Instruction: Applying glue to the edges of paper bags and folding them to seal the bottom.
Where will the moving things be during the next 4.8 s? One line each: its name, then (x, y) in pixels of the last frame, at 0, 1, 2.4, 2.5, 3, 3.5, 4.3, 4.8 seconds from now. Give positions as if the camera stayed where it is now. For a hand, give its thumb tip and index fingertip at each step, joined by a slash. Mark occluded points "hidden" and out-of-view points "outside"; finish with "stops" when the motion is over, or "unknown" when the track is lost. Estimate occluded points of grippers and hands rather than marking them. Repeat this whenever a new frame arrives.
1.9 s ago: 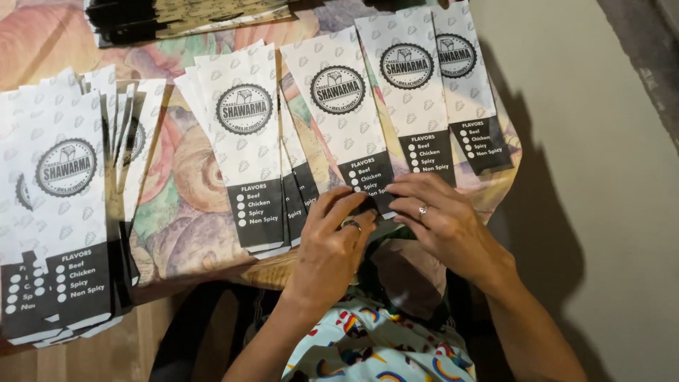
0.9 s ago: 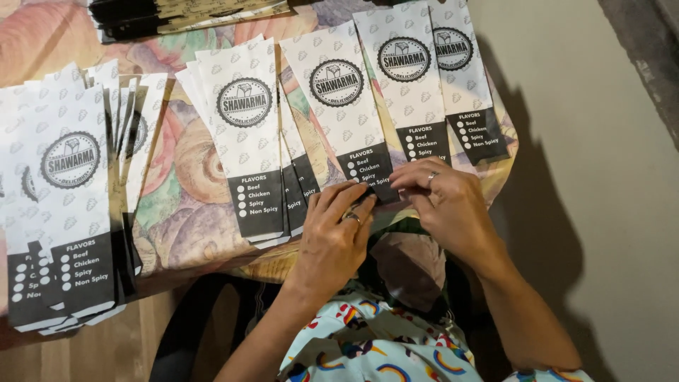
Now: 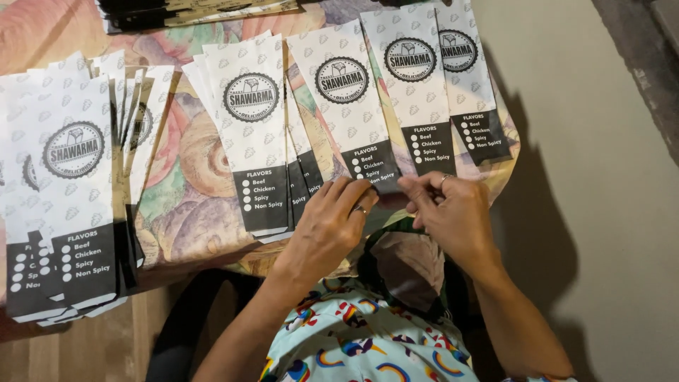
white and black shawarma paper bag: (255, 132) (255, 126) (248, 139) (269, 133) (317, 118) stops
left hand: (370, 196)/(371, 196) (289, 180)/(235, 177) (239, 186)/(221, 174) (248, 186)/(234, 173) (341, 209)/(332, 199) (350, 211)/(345, 206) (337, 197)/(338, 199) (312, 225)/(303, 210)
right hand: (406, 180)/(405, 193) (300, 183)/(316, 163) (282, 151)/(283, 138) (306, 134)/(305, 120) (347, 128)/(355, 124) (350, 200)/(346, 196) (357, 194)/(359, 193) (312, 215)/(304, 204)

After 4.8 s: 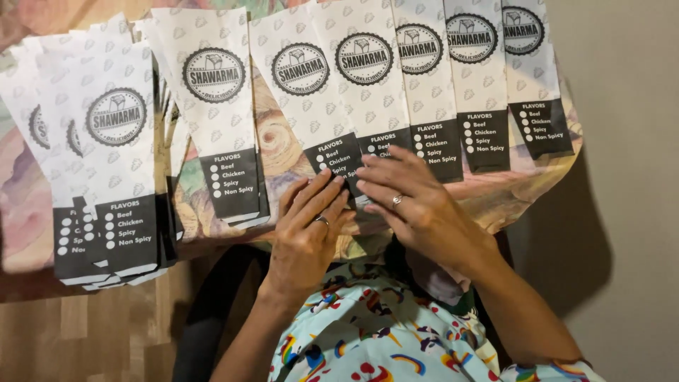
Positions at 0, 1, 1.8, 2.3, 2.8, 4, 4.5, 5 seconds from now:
white and black shawarma paper bag: (313, 103) (317, 106) (334, 107) stops
white and black shawarma paper bag: (222, 112) (222, 112) (219, 112) (210, 101) (293, 105) (292, 111) (293, 110) (296, 107)
left hand: (357, 210)/(349, 194) (341, 201)/(335, 206) (245, 185)/(193, 173) (209, 178)/(185, 167) (282, 175)/(266, 170) (289, 209)/(288, 209) (285, 205)/(280, 209) (245, 201)/(252, 205)
right hand: (361, 200)/(354, 187) (356, 196)/(359, 197) (360, 195)/(353, 194) (361, 199)/(353, 196) (351, 195)/(343, 196) (303, 207)/(308, 210) (298, 204)/(305, 203) (317, 200)/(311, 202)

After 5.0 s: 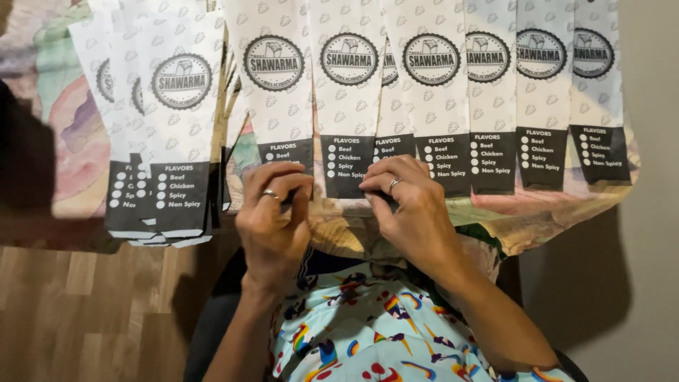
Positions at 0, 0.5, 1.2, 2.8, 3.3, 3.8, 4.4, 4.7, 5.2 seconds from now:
left hand: (302, 180)/(311, 184) (269, 201)/(282, 194) (279, 195)/(275, 199) unknown
right hand: (368, 190)/(364, 191) (295, 203)/(290, 200) (294, 195)/(304, 199) outside outside outside outside outside outside

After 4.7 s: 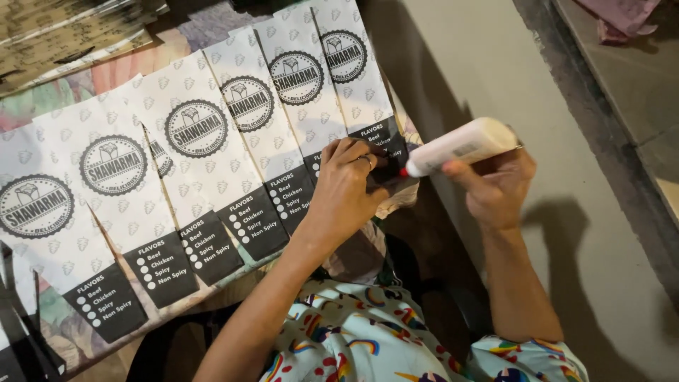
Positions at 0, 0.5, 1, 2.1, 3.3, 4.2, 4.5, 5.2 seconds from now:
white glue bottle with red tip: (462, 147) (488, 142) (446, 155) (462, 159) (394, 186) (366, 200) (341, 211) (353, 202)
left hand: (386, 193)/(378, 169) (386, 176)/(380, 164) (373, 173)/(379, 169) (338, 191)/(332, 191) (329, 202)/(327, 198) (307, 240)/(292, 221) (308, 248)/(287, 226) (286, 223)/(289, 223)
right hand: (449, 165)/(475, 137) (476, 156)/(498, 141) (434, 170)/(462, 144) (452, 172)/(475, 147) (368, 205)/(401, 171) (344, 227)/(370, 187) (332, 233)/(347, 201) (357, 222)/(370, 194)

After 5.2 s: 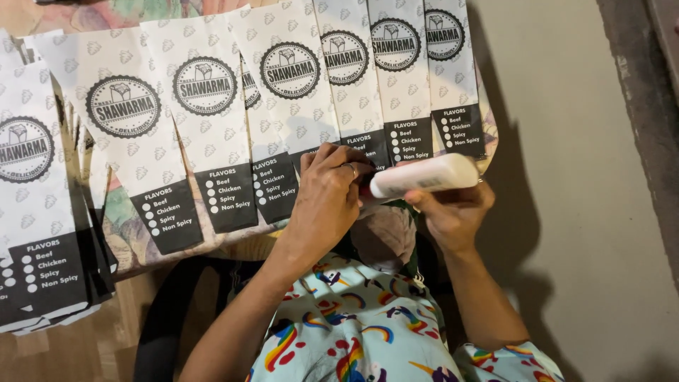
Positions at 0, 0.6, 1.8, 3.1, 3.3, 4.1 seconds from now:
white glue bottle with red tip: (424, 177) (452, 173) (390, 186) (318, 197) (367, 182) (418, 175)
left hand: (357, 181)/(361, 182) (326, 184)/(326, 184) (323, 195)/(322, 189) (285, 227)/(278, 200) (281, 216)/(276, 200) (256, 208)/(277, 195)
right hand: (424, 197)/(444, 173) (431, 192)/(473, 156) (373, 210)/(401, 177) (306, 225)/(322, 183) (353, 206)/(384, 173) (411, 191)/(443, 158)

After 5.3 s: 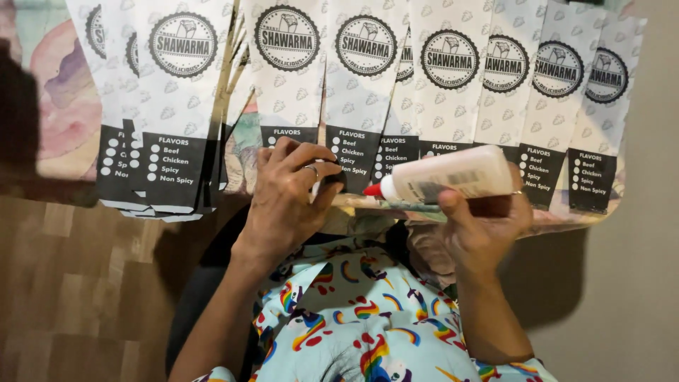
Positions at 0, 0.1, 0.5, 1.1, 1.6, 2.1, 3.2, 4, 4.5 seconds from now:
white glue bottle with red tip: (446, 176) (435, 174) (387, 171) (426, 182) (433, 184) (396, 170) (356, 167) (500, 103) outside
left hand: (338, 183)/(338, 176) (335, 191)/(337, 177) (331, 200)/(336, 180) (338, 184)/(339, 173) (320, 175)/(341, 171) (295, 176)/(292, 166) (283, 178)/(291, 161) (274, 165)/(294, 146) (272, 166)/(279, 164)
right hand: (442, 194)/(479, 170) (426, 190)/(462, 169) (378, 186)/(410, 163) (413, 196)/(453, 174) (421, 195)/(457, 176) (390, 189)/(427, 166) (345, 183)/(378, 155) (509, 90)/(527, 93) outside

